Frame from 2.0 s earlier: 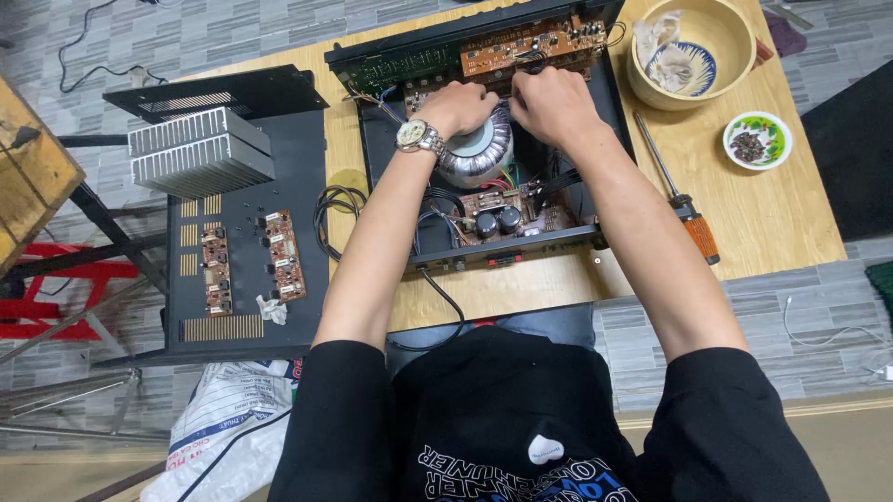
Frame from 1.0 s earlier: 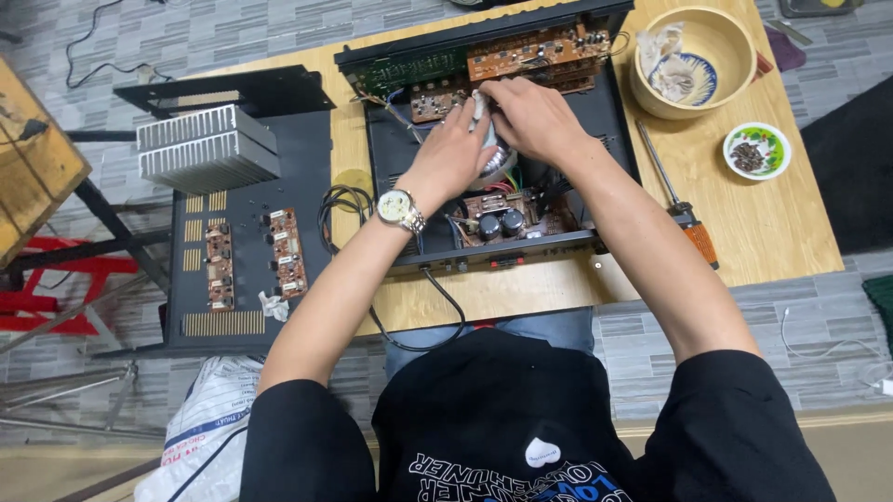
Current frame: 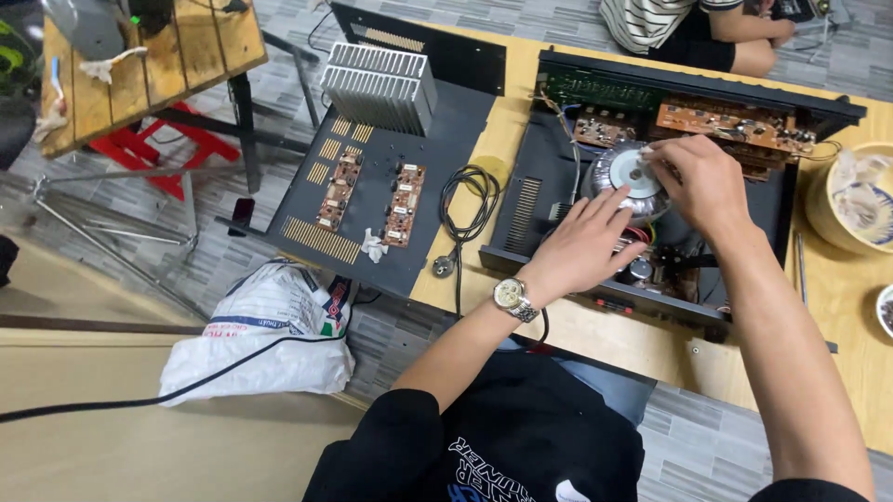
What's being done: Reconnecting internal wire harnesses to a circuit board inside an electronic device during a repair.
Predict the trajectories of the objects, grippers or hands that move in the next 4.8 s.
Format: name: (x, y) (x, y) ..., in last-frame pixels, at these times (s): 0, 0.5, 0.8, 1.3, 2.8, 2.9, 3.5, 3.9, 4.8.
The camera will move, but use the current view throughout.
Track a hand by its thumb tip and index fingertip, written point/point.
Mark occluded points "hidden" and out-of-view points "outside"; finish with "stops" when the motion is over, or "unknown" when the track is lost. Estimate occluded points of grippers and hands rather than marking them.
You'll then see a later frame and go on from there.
small crumpled white cleaning wipe: (646, 151) (659, 150) (653, 156) hidden hidden (628, 142) hidden hidden hidden
left hand: (643, 247)/(632, 213) (642, 247)/(631, 215) (638, 250)/(625, 211) (642, 250)/(627, 214) (639, 246)/(624, 213) (636, 243)/(622, 212) (641, 249)/(633, 215) (639, 247)/(631, 213) (627, 245)/(614, 239)
right hand: (654, 164)/(650, 158) (664, 159)/(670, 152) (660, 164)/(665, 157) (628, 164)/(635, 159) (612, 158)/(611, 157) (610, 175)/(610, 176) (661, 207)/(671, 202) (668, 169)/(673, 165) (620, 214)/(631, 204)

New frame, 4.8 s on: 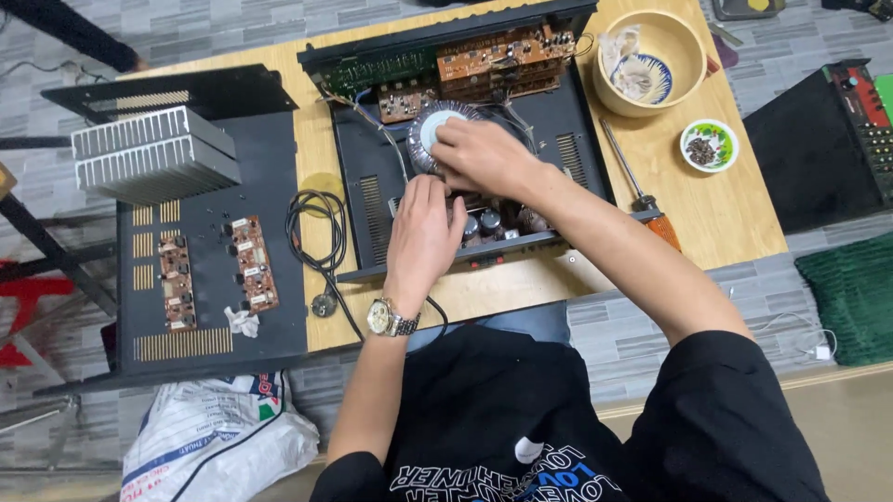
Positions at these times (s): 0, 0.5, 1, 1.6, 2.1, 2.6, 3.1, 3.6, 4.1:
left hand: (458, 202)/(447, 201) (465, 200)/(449, 174) (466, 201)/(450, 175) (464, 200)/(449, 176) (458, 204)/(449, 201) stops
right hand: (446, 173)/(449, 161) (470, 138)/(477, 127) (470, 117)/(473, 112) (440, 117)/(430, 112) (472, 160)/(469, 159) (451, 114)/(451, 109) (433, 153)/(433, 152) (487, 122)/(485, 118) (441, 111)/(436, 108)

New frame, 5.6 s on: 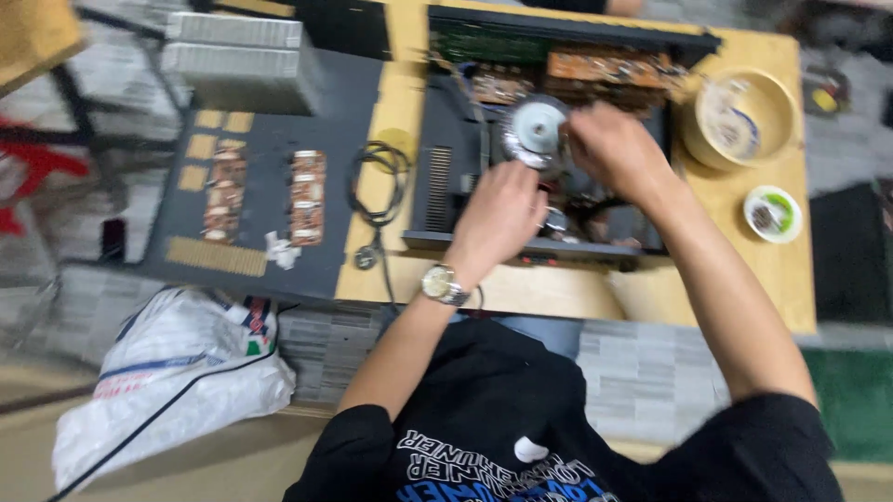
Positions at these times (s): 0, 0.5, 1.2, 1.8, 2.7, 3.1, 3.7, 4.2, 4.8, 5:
left hand: (540, 197)/(534, 186) (555, 198)/(550, 160) (533, 186)/(541, 158) (521, 201)/(517, 190) (556, 192)/(548, 175) (557, 195)/(548, 178) (556, 193)/(546, 179) (547, 192)/(538, 182) (540, 199)/(529, 191) (542, 201)/(531, 195)
right hand: (572, 140)/(578, 138) (570, 105)/(566, 90) (546, 169)/(546, 163) (591, 194)/(588, 199) (527, 122)/(531, 124) (521, 99)/(537, 101) (541, 94)/(550, 88) (513, 101)/(512, 103) (499, 141)/(484, 115) (492, 134)/(477, 117)

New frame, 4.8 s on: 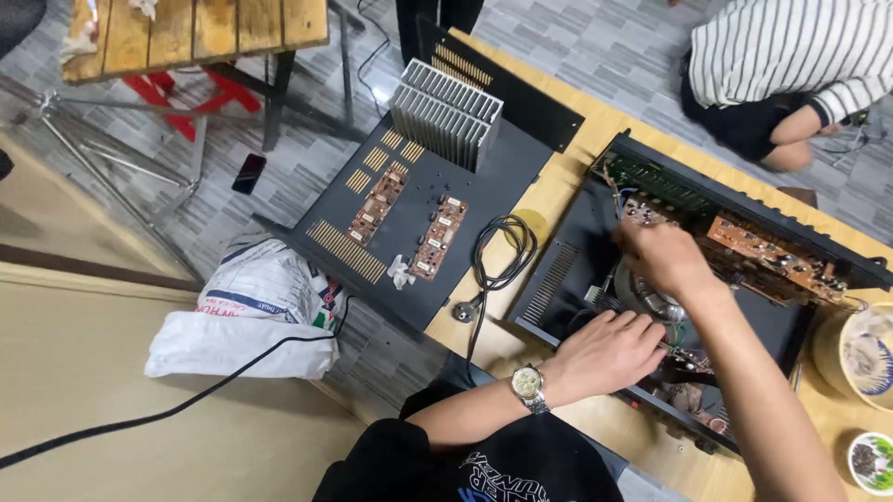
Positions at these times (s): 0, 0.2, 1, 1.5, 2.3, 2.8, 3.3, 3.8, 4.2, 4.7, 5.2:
small crumpled white cleaning wipe: hidden hidden hidden hidden hidden hidden (708, 296) (735, 277) (712, 321) (712, 280) (721, 272)
left hand: (661, 354)/(652, 339) (661, 356)/(651, 343) (671, 359)/(662, 338) (669, 362)/(668, 338) (669, 364)/(665, 341) (679, 365)/(674, 342) stops
right hand: (630, 264)/(626, 236) (629, 259)/(622, 238) (661, 248)/(683, 245) (683, 248)/(672, 262) (711, 287)/(707, 308) (711, 297)/(715, 314) (717, 308)/(713, 296) (748, 290)/(748, 285) (721, 334)/(716, 338) (710, 300)/(712, 300) (724, 278)/(727, 274)

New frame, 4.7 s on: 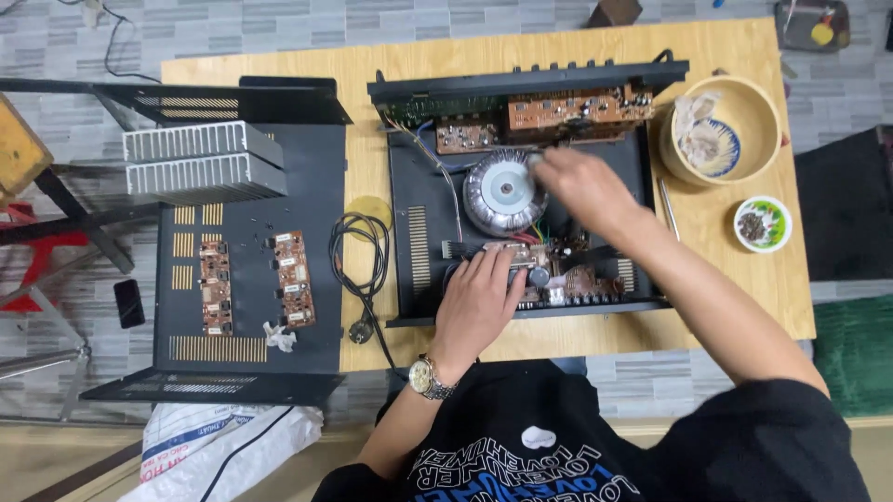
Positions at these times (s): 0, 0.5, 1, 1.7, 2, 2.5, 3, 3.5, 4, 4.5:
small crumpled white cleaning wipe: (533, 162) (529, 155) (521, 159) (510, 165) (503, 157) hidden hidden hidden hidden hidden
right hand: (542, 181)/(544, 179) (535, 158)/(534, 154) (541, 168)/(546, 170) (513, 170)/(518, 167) (510, 162)/(511, 160) (528, 169)/(534, 165) (550, 165)/(556, 167) (543, 157)/(546, 159) (524, 192)/(530, 181) (538, 182)/(542, 174)

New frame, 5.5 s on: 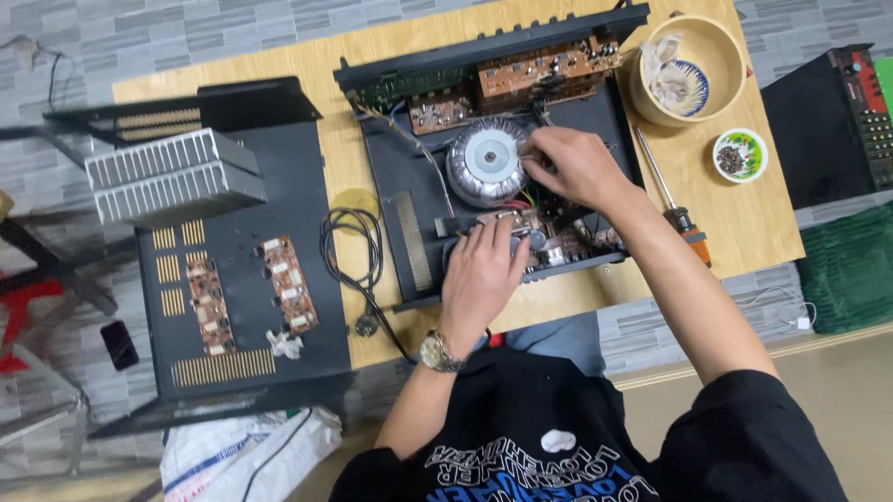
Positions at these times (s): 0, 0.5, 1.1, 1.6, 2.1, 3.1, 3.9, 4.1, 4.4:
small crumpled white cleaning wipe: hidden hidden hidden hidden hidden hidden (542, 258) (528, 253) (529, 242)
left hand: (529, 240)/(513, 219) (525, 240)/(513, 224) (534, 236)/(519, 217) (537, 236)/(523, 219) (536, 235)/(519, 216) (528, 239)/(511, 216) (526, 271)/(538, 239) (537, 269)/(528, 229) (532, 253)/(524, 243)
right hand: (526, 162)/(527, 153) (525, 183)/(526, 171) (517, 177)/(520, 175) (515, 173)/(521, 173) (497, 177)/(508, 171) (496, 186)/(494, 173) (543, 257)/(550, 226) (540, 256)/(542, 223) (568, 230)/(568, 213)

